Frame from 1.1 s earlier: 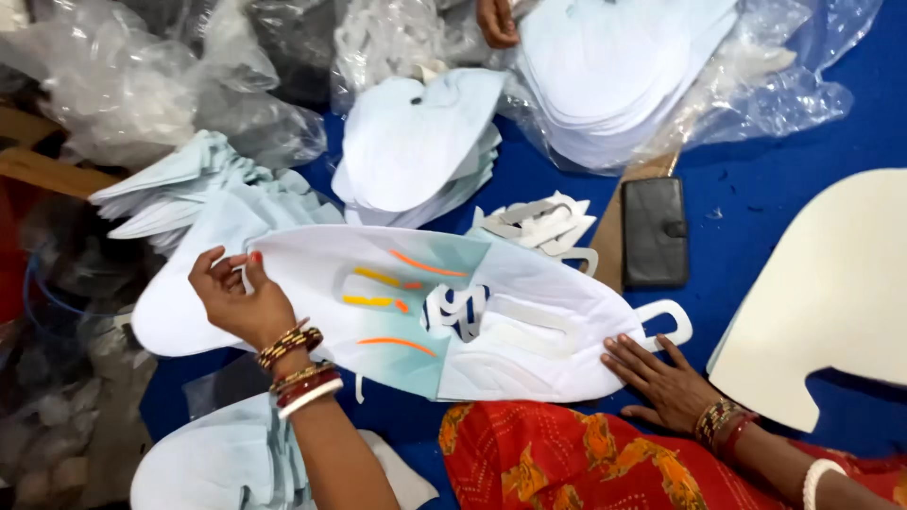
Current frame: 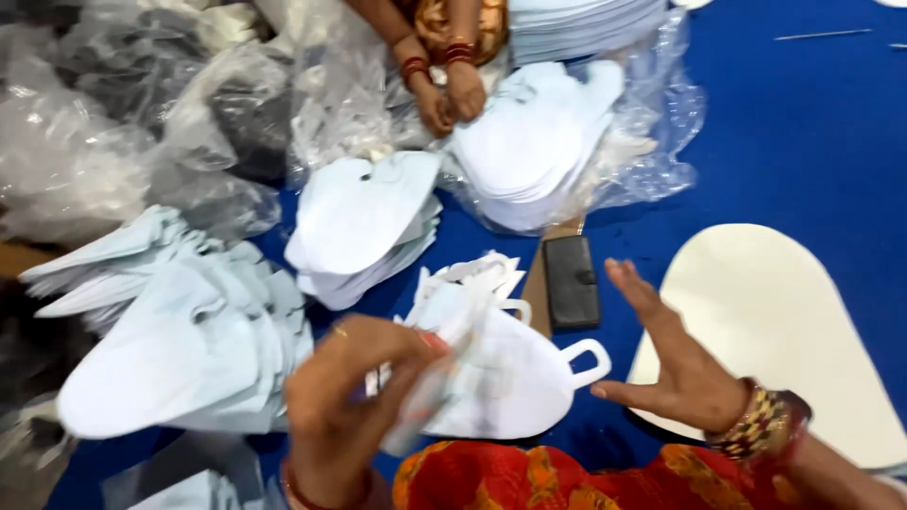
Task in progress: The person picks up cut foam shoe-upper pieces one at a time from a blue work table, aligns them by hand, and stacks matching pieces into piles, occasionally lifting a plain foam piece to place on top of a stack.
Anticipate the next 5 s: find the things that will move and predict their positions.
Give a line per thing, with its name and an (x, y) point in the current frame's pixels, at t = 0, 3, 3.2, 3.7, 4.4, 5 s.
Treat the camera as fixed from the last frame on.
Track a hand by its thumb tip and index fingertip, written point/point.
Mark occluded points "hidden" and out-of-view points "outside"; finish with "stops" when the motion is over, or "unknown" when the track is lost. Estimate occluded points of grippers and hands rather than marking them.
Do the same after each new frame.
white and mint shoe upper with orange and yellow stripes: (442, 366) (903, 305) (755, 277) (713, 289) stops
left hand: (428, 359)/(418, 344) (690, 367)/(641, 273) (583, 321)/(602, 320) (652, 318)/(643, 305) stops
right hand: (604, 383)/(614, 277) outside outside (769, 333)/(789, 306) stops

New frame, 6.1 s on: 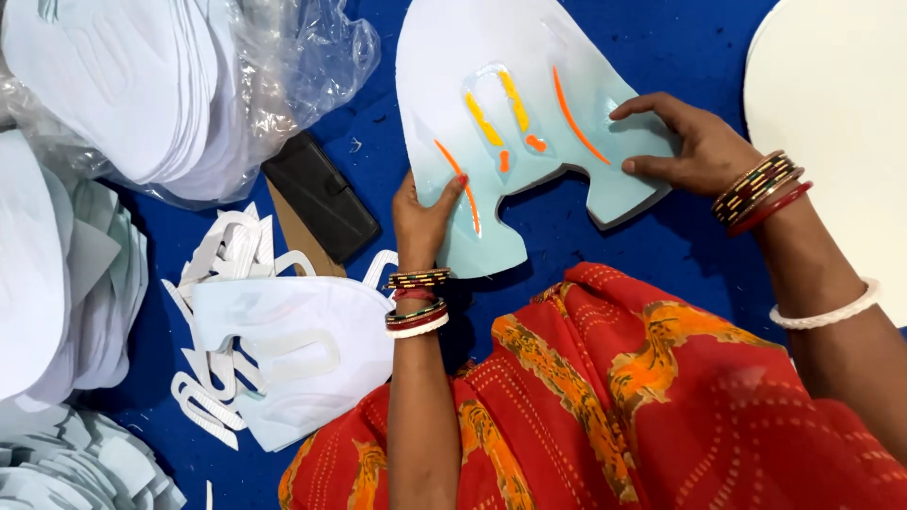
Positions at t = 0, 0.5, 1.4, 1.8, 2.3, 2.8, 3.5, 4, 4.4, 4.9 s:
left hand: (463, 178)/(447, 166) (463, 179)/(446, 168) (484, 231)/(433, 169) (480, 234)/(468, 215) (485, 232)/(460, 223) (551, 208)/(490, 155) (517, 190)/(465, 141) (508, 172)/(449, 130) (510, 170)/(434, 130) (503, 163)/(432, 122)
right hand: (622, 173)/(617, 111) (618, 185)/(617, 147) (541, 163)/(538, 101) (540, 164)/(536, 104) (539, 164)/(536, 104) (543, 162)/(538, 100) (463, 8)/outside (465, 35)/outside (439, 174)/(405, 111) (433, 137)/(416, 59)

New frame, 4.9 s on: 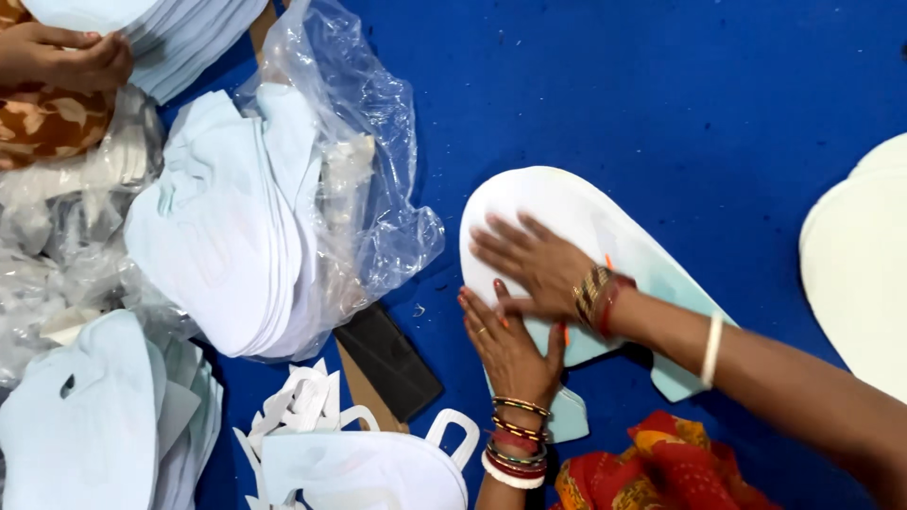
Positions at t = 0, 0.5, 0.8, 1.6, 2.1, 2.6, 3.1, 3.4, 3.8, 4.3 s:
plain cream foam piece: (864, 276) (864, 276) (864, 276) outside (655, 299) (567, 282) (566, 327) (536, 372) stops
left hand: (563, 319)/(495, 280) (555, 311)/(487, 278) (547, 307)/(478, 270) (553, 337)/(482, 294) (760, 482)/(711, 383) (482, 344)/(457, 313) (520, 376)/(464, 346) (492, 493)/(467, 475) (484, 488)/(467, 485) (478, 476)/(469, 474)
right hand: (494, 289)/(480, 218) (603, 238)/(642, 167) (612, 287)/(623, 230) (832, 295)/(865, 259) (832, 509)/(890, 429) (653, 269)/(667, 227) (653, 266)/(664, 234) (507, 436)/(496, 417) (515, 480)/(502, 469) (516, 479)/(502, 464)

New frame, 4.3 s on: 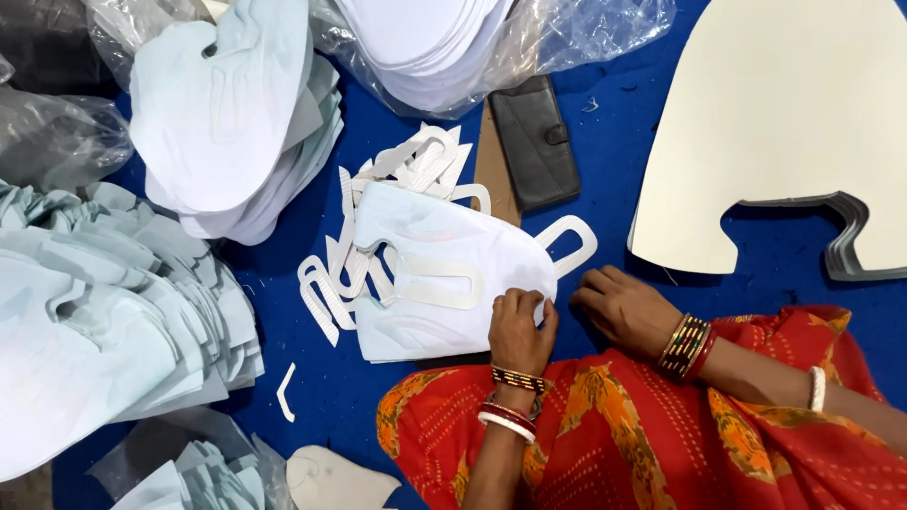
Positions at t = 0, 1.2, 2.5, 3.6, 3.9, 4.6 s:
white and mint shoe upper with orange and yellow stripes: (442, 280) (438, 281) (453, 278) (173, 308) (45, 322) (782, 123)
left hand: (548, 303)/(540, 299) (477, 306)/(475, 306) (473, 303)/(472, 301) unknown
right hand: (587, 316)/(576, 300) (580, 318)/(544, 297) (566, 363)/(528, 320) (535, 346)/(508, 309) (511, 317)/(487, 308) (892, 233)/(875, 200)

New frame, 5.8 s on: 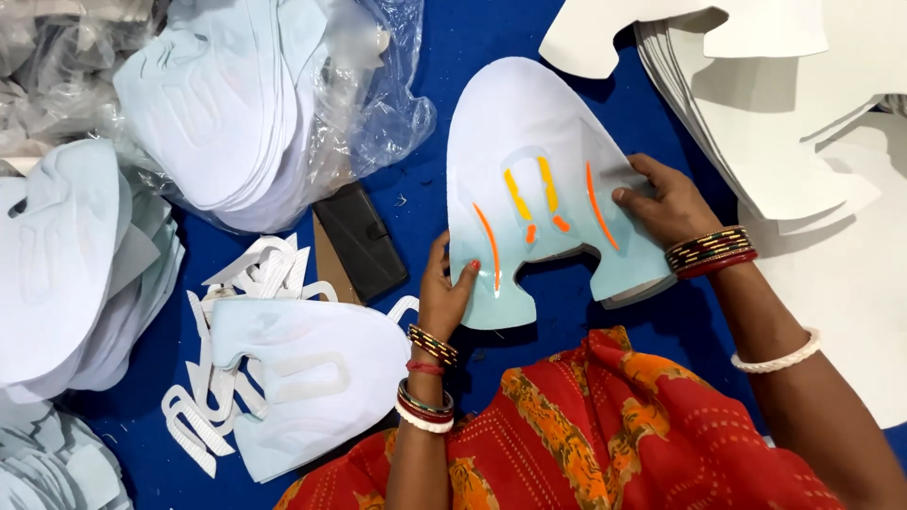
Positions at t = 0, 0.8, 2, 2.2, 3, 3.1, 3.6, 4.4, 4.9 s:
white and mint shoe upper with orange and yellow stripes: (530, 187) (538, 197) (541, 197) (540, 197) (537, 197) (539, 197) (542, 195) (542, 189) (550, 179)
left hand: (478, 262)/(455, 229) (479, 265)/(457, 229) (484, 268)/(473, 228) (484, 268)/(477, 231) (482, 269)/(474, 233) (484, 271)/(474, 233) (499, 300)/(489, 267) (507, 270)/(486, 257) (566, 232)/(520, 187)
right hand: (612, 194)/(624, 163) (605, 222)/(634, 151) (638, 261)/(627, 229) (638, 259)/(628, 228) (640, 276)/(651, 252) (663, 277)/(677, 261) (573, 238)/(575, 185) (561, 237)/(562, 185) (590, 166)/(603, 114)

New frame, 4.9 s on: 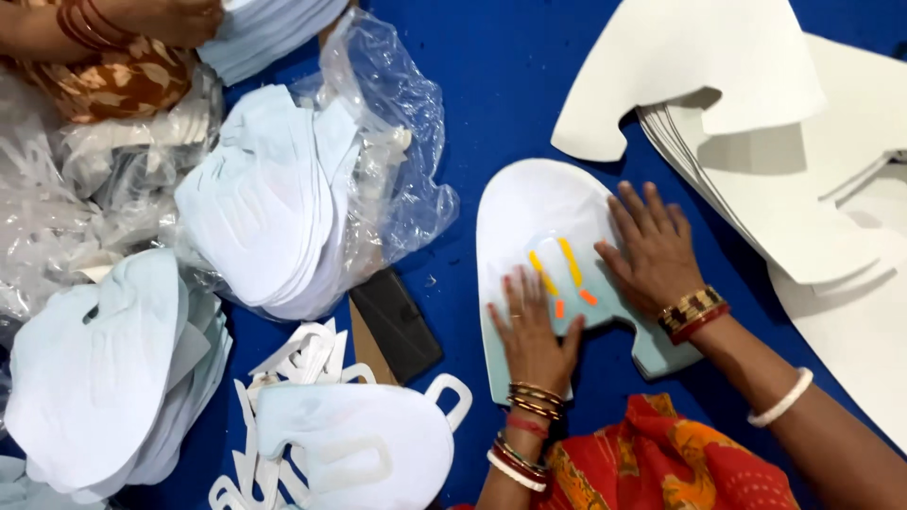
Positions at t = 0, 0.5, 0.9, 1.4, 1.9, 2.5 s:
left hand: (577, 314)/(530, 272) (608, 320)/(577, 267) (605, 320)/(574, 264) (557, 289)/(518, 246) (553, 285)/(517, 242) (561, 287)/(500, 252)
right hand: (596, 250)/(605, 201) (541, 178)/(543, 171) (536, 157)/(539, 146) (548, 276)/(544, 216) (539, 278)/(531, 226) (491, 253)/(474, 218)

